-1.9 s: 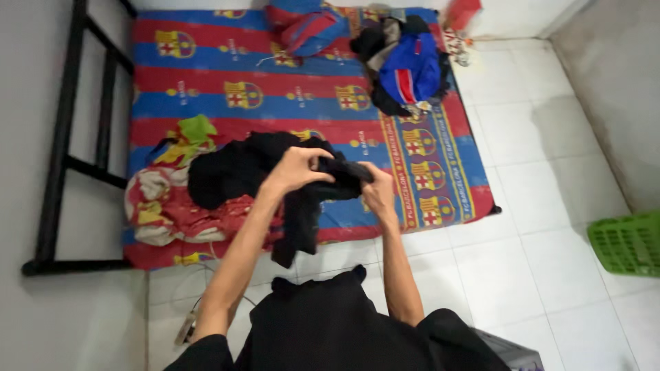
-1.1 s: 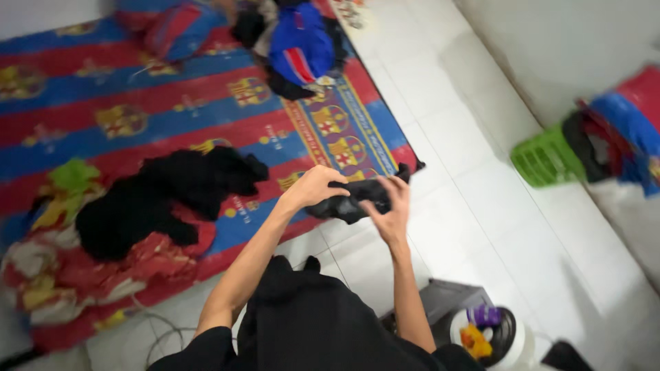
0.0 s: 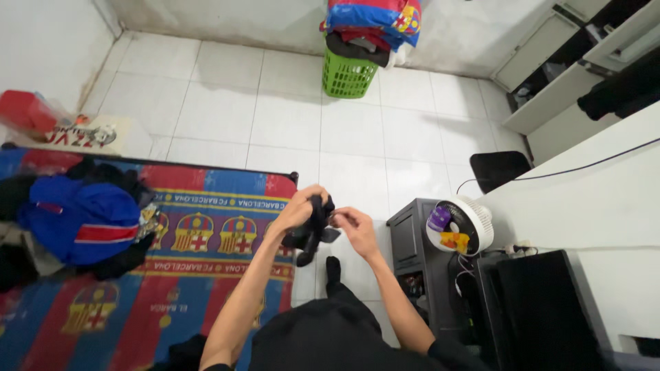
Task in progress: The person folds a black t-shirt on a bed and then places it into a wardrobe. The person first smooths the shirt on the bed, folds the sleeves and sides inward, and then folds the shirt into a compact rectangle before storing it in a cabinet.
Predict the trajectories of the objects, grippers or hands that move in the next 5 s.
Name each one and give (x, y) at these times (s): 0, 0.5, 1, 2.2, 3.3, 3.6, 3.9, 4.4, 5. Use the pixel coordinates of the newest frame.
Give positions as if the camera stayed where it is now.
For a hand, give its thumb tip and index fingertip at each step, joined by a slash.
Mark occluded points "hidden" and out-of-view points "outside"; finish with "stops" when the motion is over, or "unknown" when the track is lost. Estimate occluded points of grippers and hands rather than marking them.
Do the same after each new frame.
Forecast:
black printed t-shirt: (312, 227) (322, 185) (373, 143) (378, 17) outside outside outside outside outside
left hand: (318, 202)/(322, 204) (314, 159)/(319, 162) (358, 96)/(360, 94) outside outside outside outside outside/(321, 2) (337, 9)/(336, 26)
right hand: (334, 219)/(333, 209) (339, 172)/(346, 171) (366, 134)/(369, 132) (442, 26)/(443, 21) outside outside outside (411, 8)/(411, 20) (409, 19)/(408, 30)

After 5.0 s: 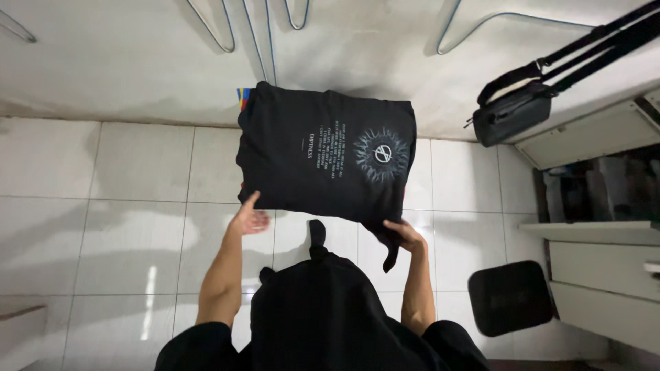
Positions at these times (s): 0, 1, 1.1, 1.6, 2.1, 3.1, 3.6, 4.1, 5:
left hand: (261, 189)/(264, 207) (249, 210)/(256, 211) (248, 212)/(254, 212) (246, 164)/(238, 161) (293, 111)/(280, 94) (313, 86)/(309, 79) (255, 87)/(255, 76) (241, 66)/(239, 61) (236, 134)/(232, 137)
right hand: (383, 221)/(383, 218) (407, 239)/(414, 235) (413, 246)/(426, 242) (369, 176)/(376, 166) (337, 135)/(337, 116) (338, 105)/(338, 89) (402, 92)/(404, 84) (404, 62)/(408, 52) (401, 157)/(414, 156)

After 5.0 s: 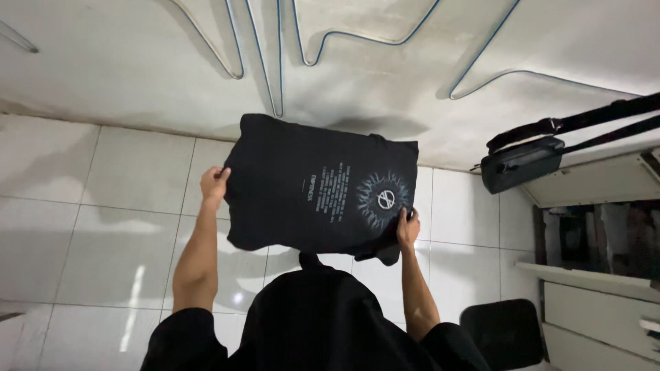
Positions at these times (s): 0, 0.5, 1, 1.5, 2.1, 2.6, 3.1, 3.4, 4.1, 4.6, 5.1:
black printed t-shirt: (321, 190) (324, 190) (323, 196) (322, 205) (320, 209) (318, 205) (325, 183) stops
left hand: (233, 167)/(228, 168) (250, 220)/(244, 233) (251, 237)/(259, 233) (224, 235)/(236, 231) (218, 240)/(217, 236) (216, 226)/(202, 213) (220, 172)/(207, 164) (242, 202)/(237, 203) (219, 197)/(212, 197) (224, 198)/(214, 195) (222, 203)/(214, 193)
right hand: (402, 203)/(415, 202) (387, 252)/(405, 252) (332, 257)/(322, 262) (392, 269)/(384, 261) (402, 290)/(424, 286) (426, 256)/(428, 253) (436, 199)/(449, 191) (408, 233)/(415, 234) (424, 234)/(424, 236) (422, 228)/(419, 226) (417, 240)/(422, 241)

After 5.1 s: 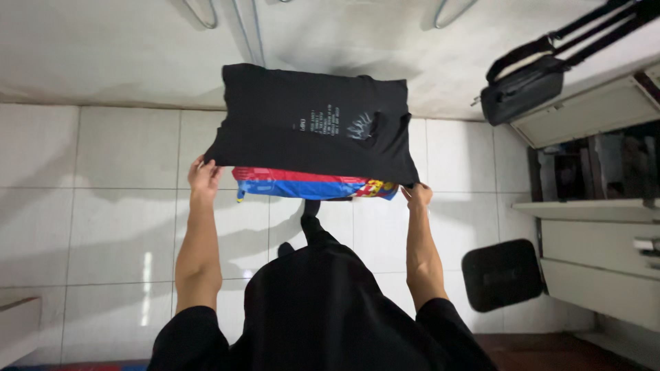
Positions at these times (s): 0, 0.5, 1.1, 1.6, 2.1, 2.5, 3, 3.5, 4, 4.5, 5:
left hand: (214, 155)/(204, 147) (215, 150)/(222, 150) (214, 150)/(222, 148) (212, 155)/(223, 155) (225, 150)/(232, 153) (225, 138)/(228, 136) (222, 139)/(223, 132) (223, 152)/(216, 150) (259, 120)/(248, 106) (281, 90)/(276, 74) (301, 72)/(302, 59)
right hand: (413, 178)/(418, 179) (307, 154)/(299, 137) (264, 153)/(254, 136) (233, 150)/(229, 143) (306, 142)/(312, 119) (363, 160)/(379, 148) (414, 167)/(417, 166) (412, 174)/(419, 172) (361, 108)/(366, 95) (306, 72)/(312, 74) (318, 73)/(318, 70)

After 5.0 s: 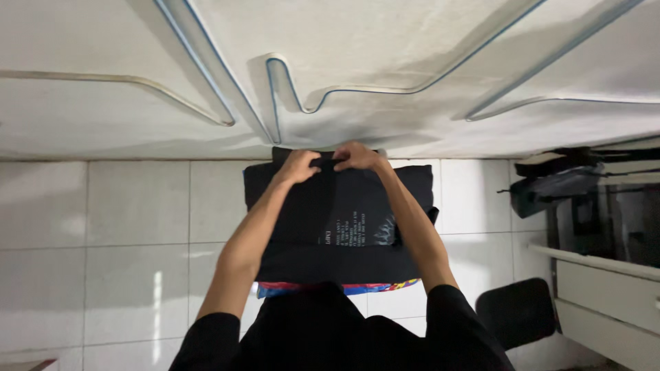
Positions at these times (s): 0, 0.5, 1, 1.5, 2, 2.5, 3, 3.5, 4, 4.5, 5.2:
black printed t-shirt: (338, 223) (341, 219) (345, 235) (347, 249) (345, 249) (341, 242) (341, 240) (346, 240) (340, 235) stops
left hand: (320, 172)/(321, 157) (287, 172)/(282, 156) (266, 184)/(263, 178) (245, 211)/(254, 201) (237, 212)/(243, 203) (240, 243)/(245, 234) (249, 217)/(242, 214) (255, 210)/(252, 210) (237, 190)/(241, 188) (248, 185)/(248, 184) (240, 184)/(240, 182)
right hand: (338, 170)/(337, 162) (409, 169)/(410, 153) (431, 191)/(434, 184) (446, 210)/(445, 201) (451, 231)/(449, 225) (419, 257)/(426, 258) (433, 245)/(431, 243) (426, 203)/(436, 198) (421, 202)/(439, 192) stops

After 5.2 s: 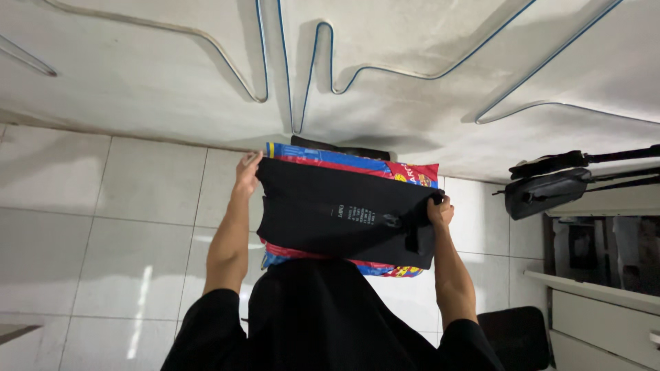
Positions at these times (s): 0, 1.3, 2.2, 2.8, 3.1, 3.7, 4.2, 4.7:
black printed t-shirt: (346, 212) (350, 212) (353, 212) (356, 215) (362, 215) (368, 215) (359, 213) (362, 217)
left hand: (264, 153)/(264, 152) (412, 232)/(405, 239) (403, 237)/(398, 233) (412, 220)/(405, 198) (415, 228)/(407, 202) (413, 228)/(406, 210) (399, 233)/(394, 235) (403, 237)/(395, 222)
right hand: (428, 194)/(445, 189) (440, 237)/(442, 240) (433, 248)/(431, 250) (446, 189)/(441, 196) (452, 191)/(450, 192) (450, 198)/(444, 203) (434, 241)/(438, 245) (437, 241)/(447, 237)

